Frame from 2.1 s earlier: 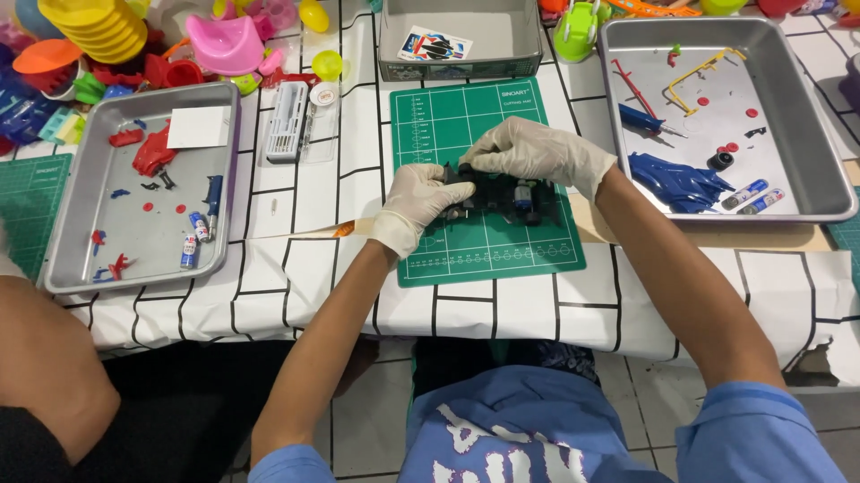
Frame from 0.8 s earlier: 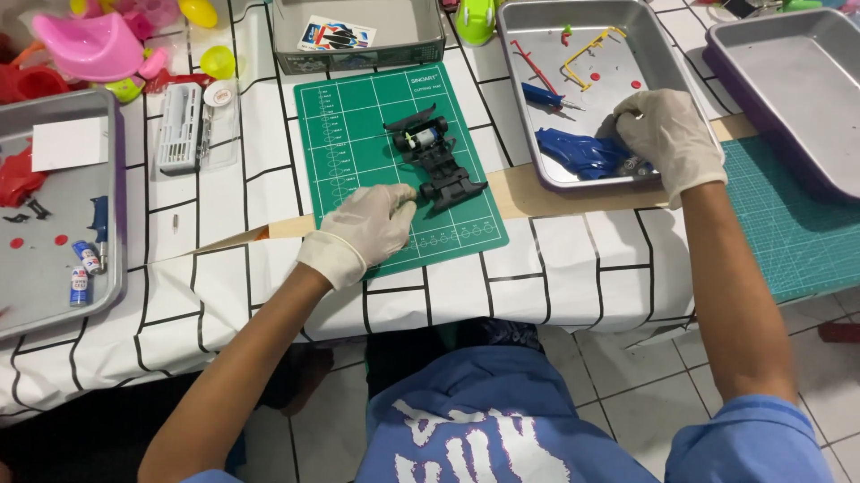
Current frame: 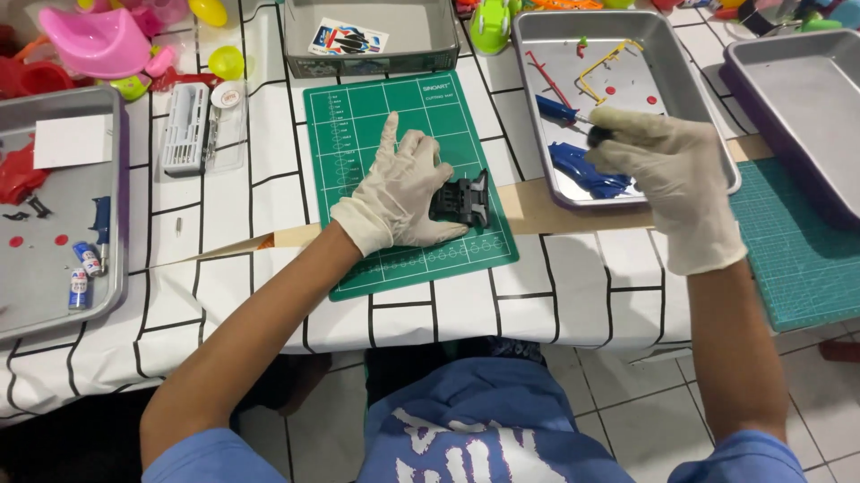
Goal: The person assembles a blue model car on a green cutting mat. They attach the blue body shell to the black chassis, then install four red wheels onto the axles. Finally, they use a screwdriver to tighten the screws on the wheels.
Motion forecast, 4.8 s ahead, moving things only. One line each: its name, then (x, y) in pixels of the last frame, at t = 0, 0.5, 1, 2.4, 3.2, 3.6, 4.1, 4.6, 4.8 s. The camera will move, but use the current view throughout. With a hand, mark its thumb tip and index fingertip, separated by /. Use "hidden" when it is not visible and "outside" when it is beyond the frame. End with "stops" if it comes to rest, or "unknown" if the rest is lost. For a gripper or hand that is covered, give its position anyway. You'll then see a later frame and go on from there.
black car chassis: (446, 199) (428, 222) (427, 222) (409, 216) (408, 215) (408, 215) (381, 186) (435, 205) (423, 196)
black wheel: (598, 136) (451, 181) (450, 185) (442, 187) (441, 187) (439, 188) hidden hidden hidden
left hand: (469, 238)/(439, 177) (453, 257)/(430, 206) (454, 244)/(437, 201) (388, 262)/(370, 179) (390, 250)/(381, 188) (390, 250)/(381, 189) (396, 242)/(333, 202) (446, 249)/(420, 147) (438, 233)/(395, 146)
right hand: (596, 153)/(598, 116) (449, 182)/(445, 165) (451, 188)/(448, 172) (438, 262)/(432, 181) (439, 254)/(432, 189) (438, 252)/(431, 188) (475, 242)/(461, 125) (628, 186)/(631, 144) (623, 189)/(617, 145)

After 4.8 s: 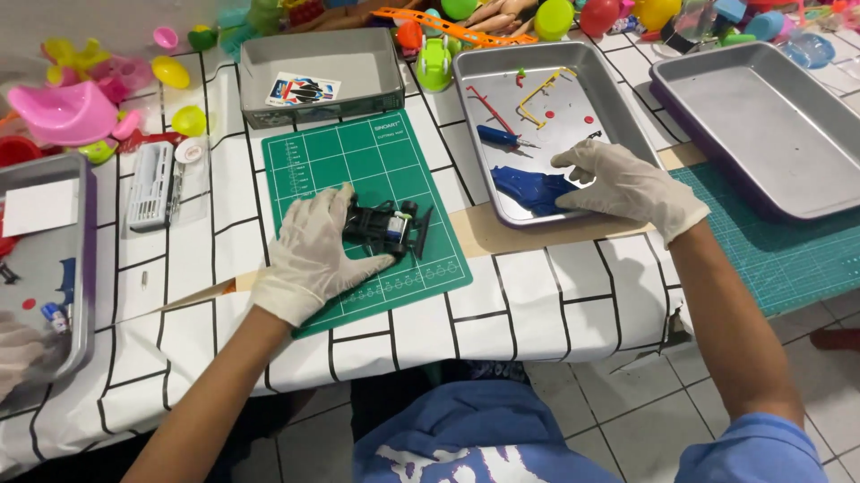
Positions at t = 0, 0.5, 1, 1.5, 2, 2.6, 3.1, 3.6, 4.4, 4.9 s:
black car chassis: (376, 227) (344, 214) (377, 217) (372, 210) (371, 216) (369, 213) (365, 216) (374, 220) (381, 212) (402, 221)
blue car body shell: (535, 189) (540, 181) (623, 96) (435, 205) (390, 211) (390, 212) (383, 214) (385, 217) (383, 212) (404, 238)
left hand: (393, 260)/(346, 182) (334, 246)/(319, 188) (336, 251)/(320, 215) (350, 255)/(337, 169) (346, 255)/(334, 171) (343, 249)/(333, 171) (344, 245)/(340, 182) (357, 257)/(355, 189) (377, 242)/(360, 205) (404, 241)/(396, 218)
right hand: (561, 203)/(554, 163) (559, 205)/(552, 164) (650, 134)/(642, 103) (476, 243)/(441, 183) (422, 220)/(394, 191) (420, 223)/(395, 194) (421, 219)/(390, 206) (431, 203)/(391, 204) (381, 216)/(392, 190) (388, 255)/(388, 204)

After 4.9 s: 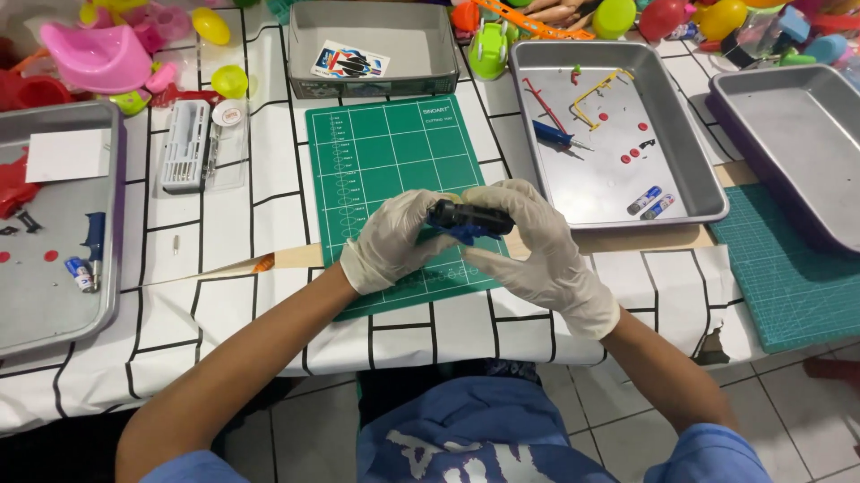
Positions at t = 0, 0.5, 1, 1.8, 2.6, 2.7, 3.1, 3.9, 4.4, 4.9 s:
black car chassis: (470, 216) (460, 223) (456, 222) (441, 200) (454, 201) (453, 202) (450, 195) (444, 192) stops
blue car body shell: (465, 233) (454, 238) (448, 237) (441, 214) (451, 217) (449, 218) (447, 211) stops
small black body clip: (646, 142) (646, 142) (646, 142) (646, 142) (655, 138) (652, 137) (640, 131) (588, 172) (466, 204) hidden
left hand: (463, 236)/(457, 211) (455, 230)/(445, 209) (456, 239)/(446, 205) (440, 217)/(428, 182) (447, 217)/(440, 192) (447, 220)/(438, 189) (448, 214)/(436, 186) (444, 216)/(427, 190) stops
right hand: (458, 251)/(469, 198) (466, 234)/(459, 197) (458, 232)/(451, 197) (670, 164)/(653, 160) (651, 146)/(648, 141) (658, 134)/(657, 131) (642, 124)/(634, 123) (587, 181)/(580, 168) (462, 215)/(468, 203) (468, 211)/(462, 208)

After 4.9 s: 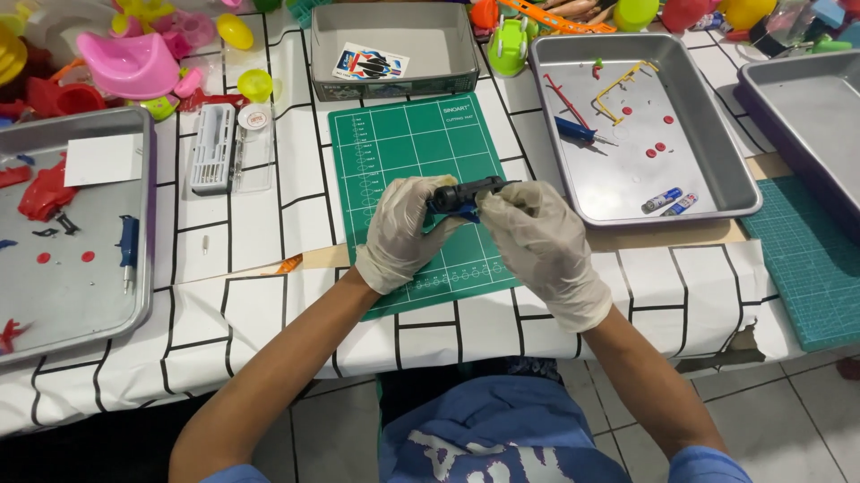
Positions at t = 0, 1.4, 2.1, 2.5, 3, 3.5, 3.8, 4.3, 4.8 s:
black car chassis: (466, 195) (468, 210) (471, 211) (472, 211) (404, 168) (414, 181) (412, 189) (431, 207) (433, 235)
blue car body shell: (465, 212) (464, 228) (466, 228) (464, 228) (402, 159) (410, 178) (409, 185) (430, 200) (443, 228)
small red roller wheel: (660, 146) (660, 146) (660, 146) (660, 146) (660, 146) (660, 146) (668, 149) (643, 154) (505, 235)
left hand: (471, 214)/(451, 191) (470, 227)/(454, 202) (474, 225)/(452, 186) (476, 227)/(456, 202) (415, 151)/(375, 126) (419, 170)/(412, 152) (421, 180)/(405, 157) (447, 196)/(425, 162) (462, 253)/(435, 182)
right hand: (493, 208)/(487, 205) (472, 218)/(491, 186) (475, 219)/(490, 189) (480, 220)/(492, 186) (691, 202)/(670, 190) (658, 186)/(662, 185) (677, 155)/(669, 145) (647, 150)/(644, 137) (507, 244)/(497, 225)

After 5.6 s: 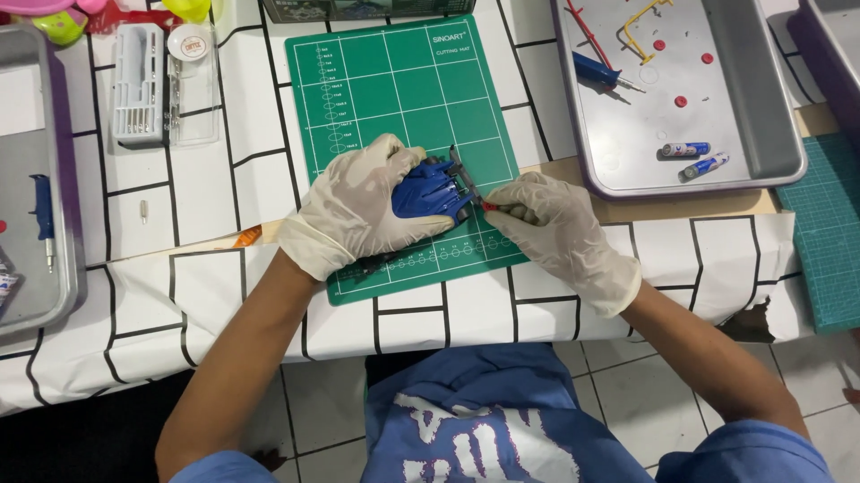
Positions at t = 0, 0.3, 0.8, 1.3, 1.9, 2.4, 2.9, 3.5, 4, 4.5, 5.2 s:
left hand: (445, 226)/(417, 167) (444, 227)/(418, 165) (443, 228)/(419, 164) (437, 200)/(415, 130) (434, 213)/(422, 139) (437, 216)/(423, 142) stops
right hand: (489, 216)/(486, 193) (487, 220)/(486, 195) (490, 231)/(491, 189) (730, 66)/(723, 53) (708, 100)/(714, 71) (506, 199)/(500, 152) (492, 214)/(483, 167) (499, 218)/(485, 186) (489, 213)/(473, 187) (488, 214)/(470, 190) (487, 213)/(473, 199)

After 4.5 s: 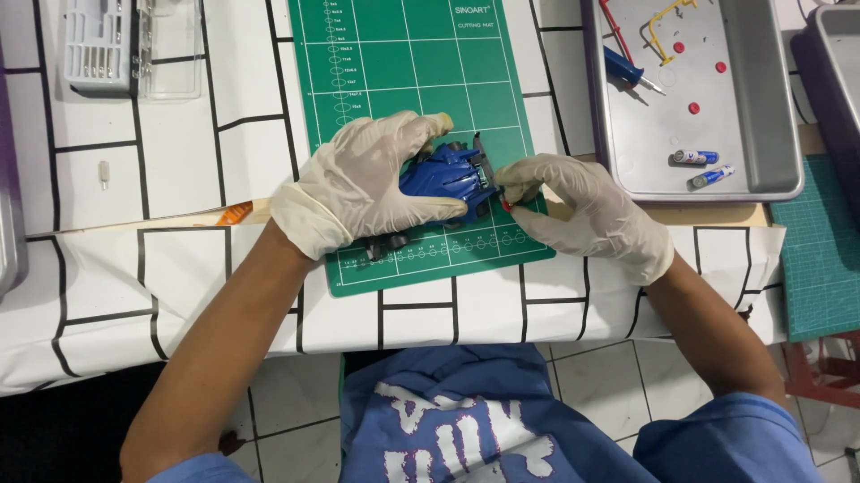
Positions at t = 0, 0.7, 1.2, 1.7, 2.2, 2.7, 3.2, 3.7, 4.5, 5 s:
black car chassis: (425, 190) (427, 191) (426, 192) (427, 192) (432, 189) (436, 206) (434, 208) (438, 208) (444, 199) (443, 190)
blue car body shell: (438, 181) (440, 181) (440, 182) (441, 182) (442, 186) (444, 204) (443, 206) (447, 205) (454, 198) (453, 192)
small red roller wheel: (507, 205) (507, 205) (508, 204) (509, 203) (511, 200) (512, 243) (511, 245) (516, 244) (519, 238) (491, 245)
small red roller wheel: (693, 107) (693, 107) (693, 107) (693, 107) (692, 100) (548, 155) (506, 167) (503, 165) (521, 161) (515, 172)
left hand: (459, 209)/(447, 122) (461, 210)/(449, 121) (462, 209)/(449, 125) (464, 207)/(450, 124) (455, 255)/(430, 139) (444, 252)/(453, 167) (446, 251)/(451, 171) (456, 241)/(447, 173) (457, 244)/(462, 138) (408, 216)/(453, 147)
right hand: (513, 207)/(500, 181) (510, 205)/(499, 191) (514, 195)/(501, 189) (526, 217)/(530, 177) (705, 112)/(689, 104) (545, 160)/(545, 139) (509, 172)/(502, 147) (501, 179)/(501, 153) unknown

